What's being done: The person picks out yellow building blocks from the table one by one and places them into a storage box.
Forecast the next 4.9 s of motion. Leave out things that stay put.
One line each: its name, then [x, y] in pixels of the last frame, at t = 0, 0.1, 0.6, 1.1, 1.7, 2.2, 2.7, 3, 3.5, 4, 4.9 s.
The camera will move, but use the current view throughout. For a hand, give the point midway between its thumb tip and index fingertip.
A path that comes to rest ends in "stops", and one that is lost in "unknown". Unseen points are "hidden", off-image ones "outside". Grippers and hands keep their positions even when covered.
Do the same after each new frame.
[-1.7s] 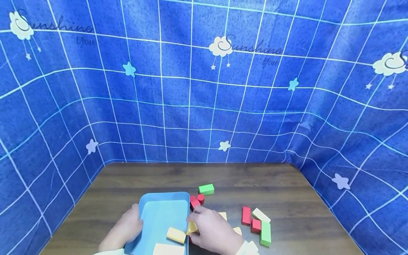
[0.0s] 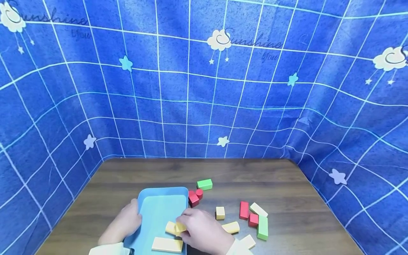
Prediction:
yellow cube block: [180, 227] [181, 227] [179, 231] [175, 235] [176, 238] [177, 236] [179, 233] stops
yellow cylinder block: [172, 229] [172, 229] [172, 229] [170, 228] [170, 227] [171, 227] [173, 222] [176, 214] stops
right hand: [177, 231] [177, 231] [175, 235] [173, 239] [172, 241] [174, 239] [175, 235] [175, 234] [175, 235] [173, 235] [209, 213]

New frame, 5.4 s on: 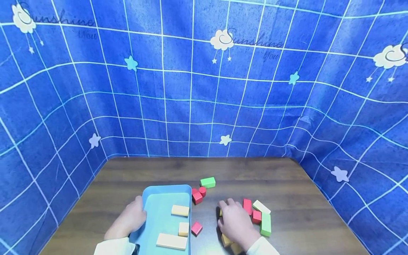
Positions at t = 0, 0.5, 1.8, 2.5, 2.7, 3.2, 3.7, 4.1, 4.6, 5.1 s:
yellow cube block: [221, 212] [221, 213] [203, 210] [196, 215] [194, 216] [191, 219] [188, 222] [186, 224] [184, 227] [183, 228]
right hand: [215, 212] [217, 212] [197, 210] [190, 215] [188, 216] [185, 219] [182, 222] [182, 224] [183, 231] [179, 231]

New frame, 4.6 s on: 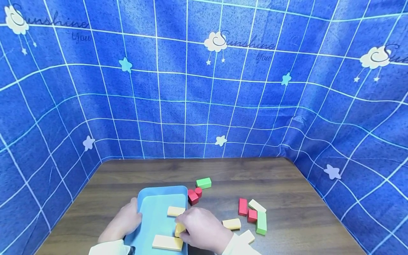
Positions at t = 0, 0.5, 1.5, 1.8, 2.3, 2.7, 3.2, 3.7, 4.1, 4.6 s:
yellow cube block: [180, 227] [179, 228] [174, 239] [174, 238] [175, 232] [179, 225] [180, 224] [176, 229] stops
right hand: [179, 231] [176, 231] [170, 243] [169, 240] [171, 232] [176, 226] [177, 228] stops

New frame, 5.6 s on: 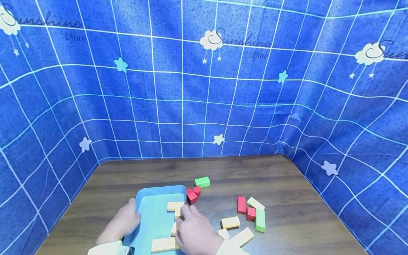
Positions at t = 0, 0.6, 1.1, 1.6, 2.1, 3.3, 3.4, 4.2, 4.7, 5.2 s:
yellow cube block: [224, 234] [224, 234] [223, 233] [223, 233] [223, 233] [224, 227] [222, 226] [219, 224] [211, 224] [201, 219]
right hand: [174, 229] [176, 228] [193, 225] [205, 223] [211, 230] [215, 232] [213, 232] [211, 230] [202, 229] [193, 222]

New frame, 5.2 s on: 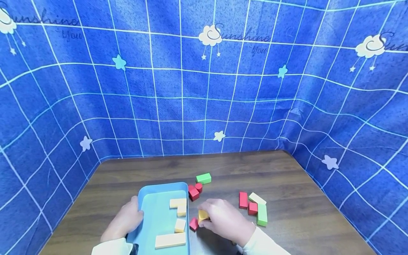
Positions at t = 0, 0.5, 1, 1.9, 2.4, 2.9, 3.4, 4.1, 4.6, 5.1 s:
yellow cube block: [203, 215] [197, 214] [190, 217] [181, 222] [178, 222] [176, 219] [175, 216] [170, 223] [170, 224] [171, 226]
right hand: [195, 218] [191, 217] [185, 219] [176, 223] [172, 223] [170, 219] [169, 215] [166, 223] stops

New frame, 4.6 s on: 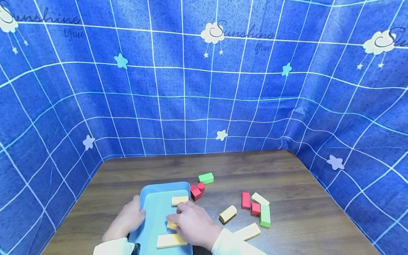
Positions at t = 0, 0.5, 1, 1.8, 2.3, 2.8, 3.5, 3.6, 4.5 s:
right hand: [167, 224] [167, 225] [171, 222] [171, 225] [173, 224] [178, 220] [186, 216] [188, 216] [201, 217]

